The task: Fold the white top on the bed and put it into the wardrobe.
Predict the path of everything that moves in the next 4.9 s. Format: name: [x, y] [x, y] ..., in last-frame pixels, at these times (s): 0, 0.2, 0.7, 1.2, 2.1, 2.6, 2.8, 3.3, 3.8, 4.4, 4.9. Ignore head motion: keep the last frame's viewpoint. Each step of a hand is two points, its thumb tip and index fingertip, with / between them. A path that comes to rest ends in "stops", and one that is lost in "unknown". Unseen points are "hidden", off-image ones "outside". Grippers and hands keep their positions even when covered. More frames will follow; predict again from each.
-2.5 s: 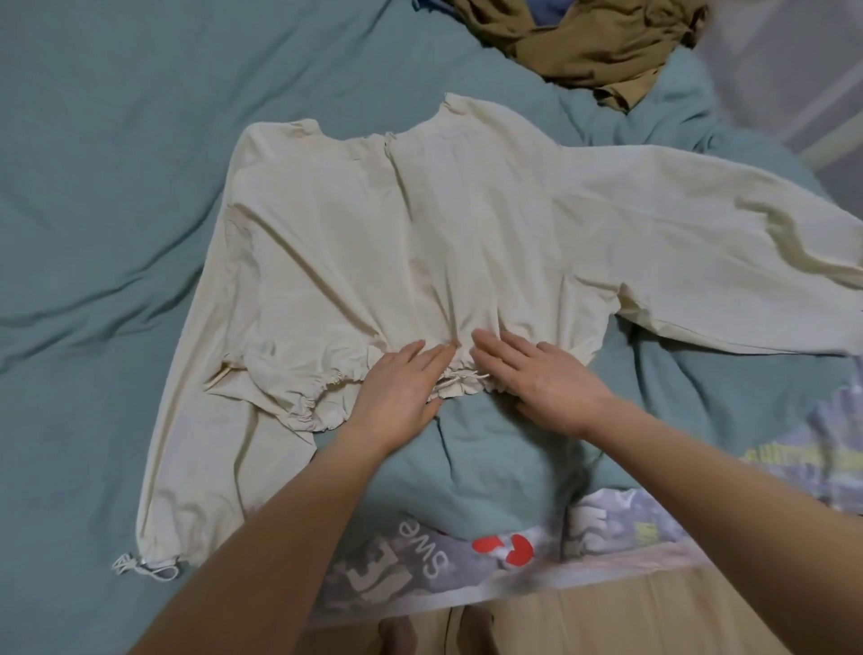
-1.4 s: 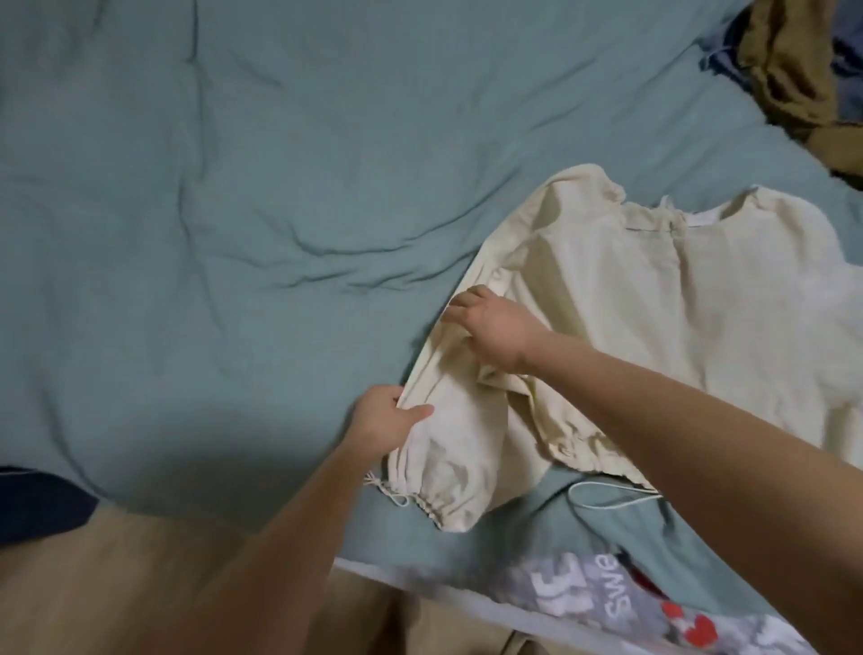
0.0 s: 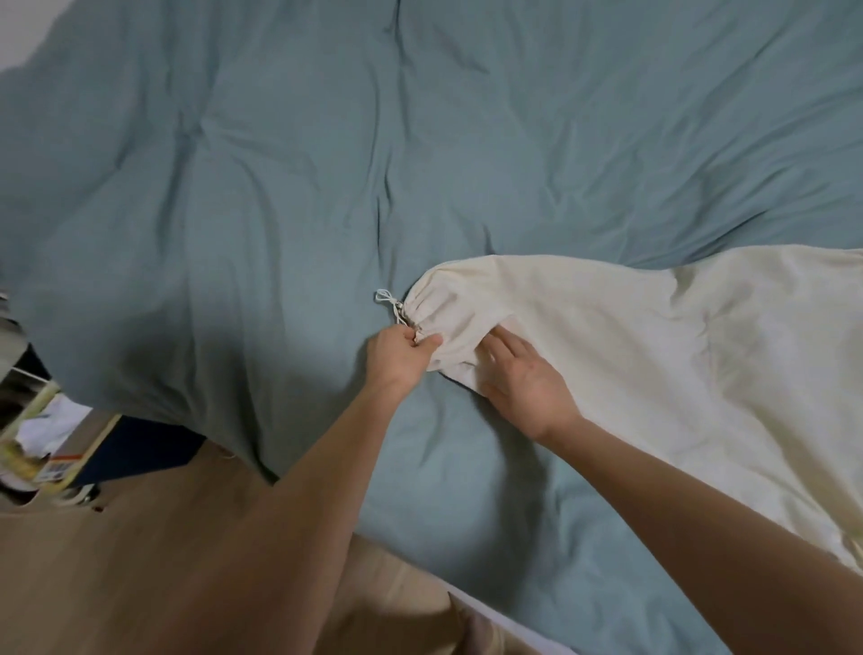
white long-sleeved top: [796, 392] [784, 385] [786, 364] [839, 435] outside outside outside outside outside outside outside
left hand: [437, 335]/[422, 350] [411, 301]/[405, 317] [403, 304]/[387, 263] [575, 257]/[574, 254] [645, 331]/[630, 294] outside/[826, 504] outside/[857, 529] [802, 600]/[819, 526] outside/[860, 594] outside outside
right hand: [487, 381]/[480, 334] [482, 378]/[482, 370] [496, 339]/[498, 354] [709, 269]/[681, 248] [691, 309]/[690, 284] outside outside outside outside outside outside

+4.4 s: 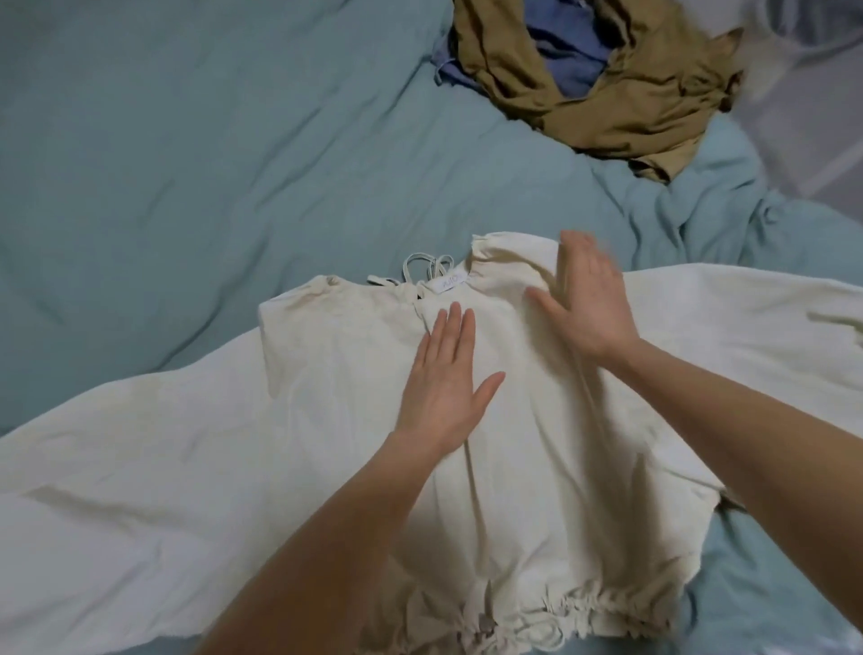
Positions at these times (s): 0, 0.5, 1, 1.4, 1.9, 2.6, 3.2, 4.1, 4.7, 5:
white long-sleeved top: [479, 452] [481, 424] [472, 422] [461, 418] [458, 414] [524, 397] [664, 366] [609, 525] [395, 477] [415, 454]
left hand: [500, 368]/[466, 308] [408, 302]/[416, 269] [413, 274]/[400, 283] [388, 292]/[396, 272] [636, 353]/[598, 296] [763, 406]/[728, 303] outside [465, 336]/[517, 356] [252, 456]/[254, 446] [259, 389]/[269, 410]
right hand: [532, 287]/[564, 239] [537, 266]/[529, 250] [502, 281]/[499, 274] [496, 256]/[501, 237] [776, 348]/[801, 290] outside outside [549, 324]/[511, 334] [320, 376]/[315, 371] [402, 347]/[402, 322]

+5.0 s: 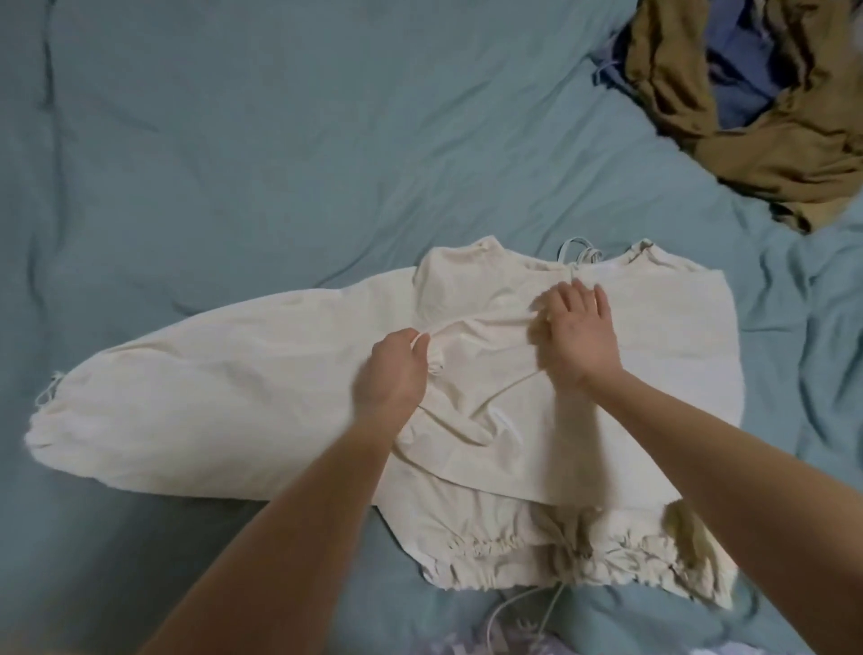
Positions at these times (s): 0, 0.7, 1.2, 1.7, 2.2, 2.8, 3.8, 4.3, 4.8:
white long-sleeved top: [539, 419] [569, 408] [573, 413] [577, 414] [582, 416] [573, 426] [485, 403] [339, 385] [421, 461]
left hand: [420, 330]/[418, 349] [577, 409]/[550, 344] [659, 489]/[642, 399] [689, 498]/[686, 418] [675, 499]/[664, 419] [591, 404]/[567, 349] [68, 427]/[28, 430] outside/[89, 381] [136, 290]/[192, 301]
right hand: [542, 325]/[543, 304] [656, 367]/[656, 337] [739, 496]/[746, 431] [789, 546]/[756, 482] [750, 543]/[735, 484] [663, 367]/[672, 329] [189, 381]/[206, 355] [62, 404]/[94, 403] [237, 312]/[241, 304]

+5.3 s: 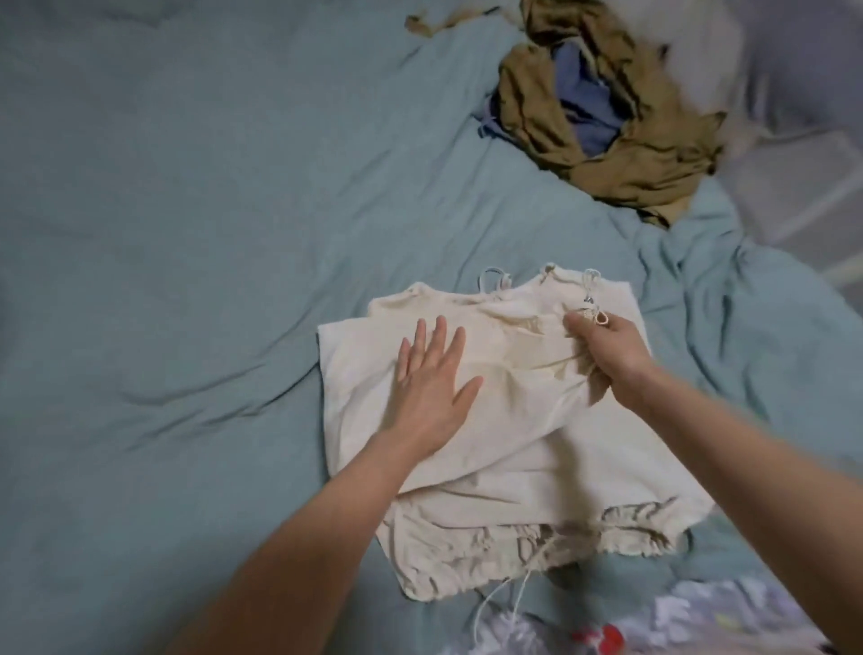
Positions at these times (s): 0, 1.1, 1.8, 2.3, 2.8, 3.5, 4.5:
white long-sleeved top: [499, 432] [528, 422] [523, 407] [526, 416] [510, 421] [446, 427] [428, 422]
left hand: [476, 372]/[458, 322] [552, 400]/[518, 358] [560, 325]/[521, 310] [574, 439]/[539, 429] [406, 383]/[426, 398] [360, 387]/[373, 401] [350, 396]/[348, 389]
right hand: [565, 319]/[566, 327] [635, 364]/[650, 329] [627, 392]/[641, 384] [635, 401]/[645, 407] [590, 394]/[597, 339] [406, 466]/[393, 407] [370, 333]/[376, 306]

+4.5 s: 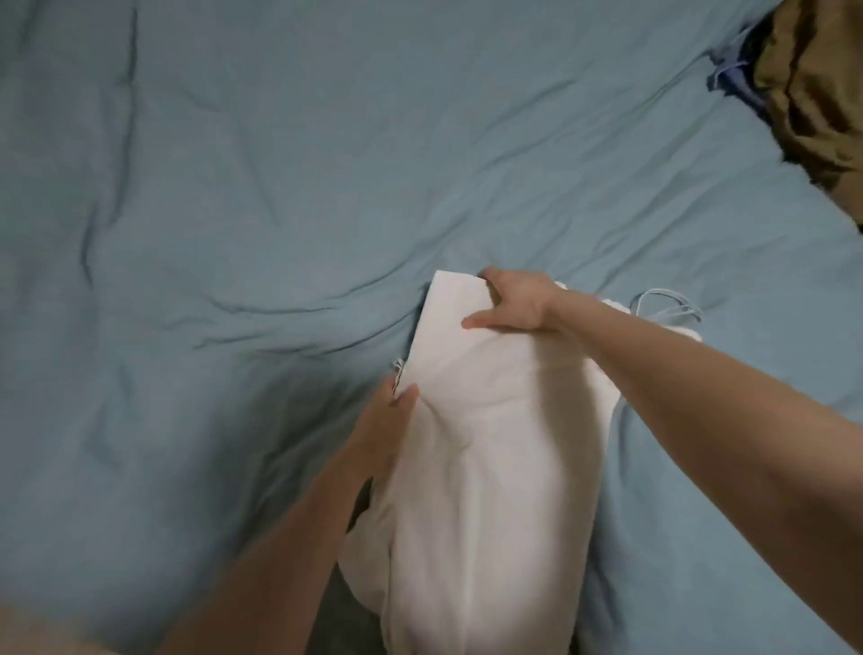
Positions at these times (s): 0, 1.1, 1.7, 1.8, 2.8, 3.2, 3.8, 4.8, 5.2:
white long-sleeved top: [492, 452] [559, 431] [553, 446] [549, 449] hidden hidden hidden hidden hidden
left hand: [413, 385]/[415, 373] [424, 426]/[370, 415] [431, 426]/[396, 440] [424, 423]/[389, 432] unknown
right hand: [462, 320]/[481, 287] [625, 332]/[654, 279] [646, 351]/[667, 372] [654, 357]/[673, 385] unknown

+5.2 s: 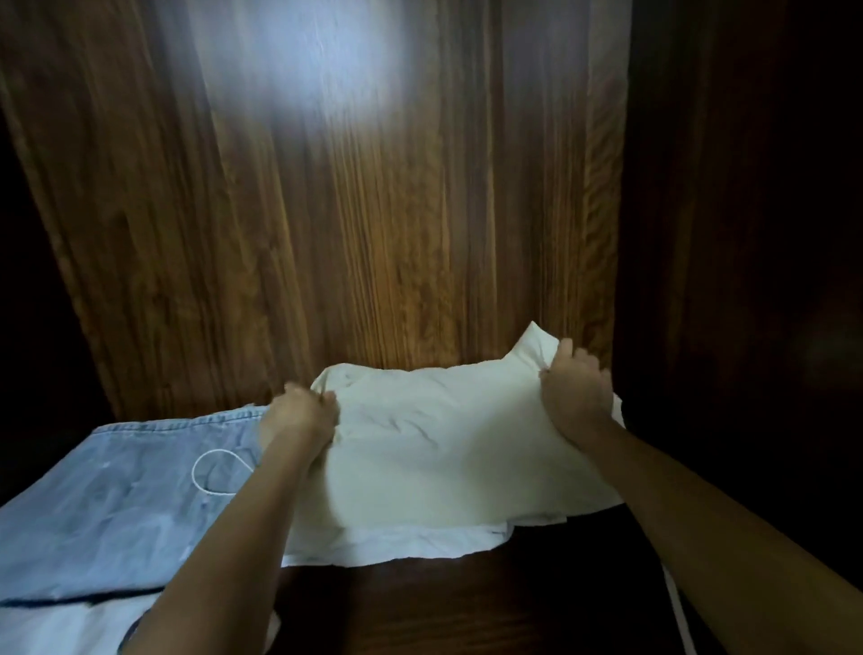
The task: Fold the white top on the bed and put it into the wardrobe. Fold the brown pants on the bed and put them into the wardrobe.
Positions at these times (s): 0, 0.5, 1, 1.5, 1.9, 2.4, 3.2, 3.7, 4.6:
white long-sleeved top: [445, 446] [442, 466] [401, 477] [521, 619] hidden hidden hidden hidden hidden
left hand: [326, 391]/[296, 397] [371, 413]/[348, 396] [467, 412]/[456, 396] unknown
right hand: [549, 366]/[566, 336] [498, 414]/[512, 386] [547, 455]/[569, 440] unknown

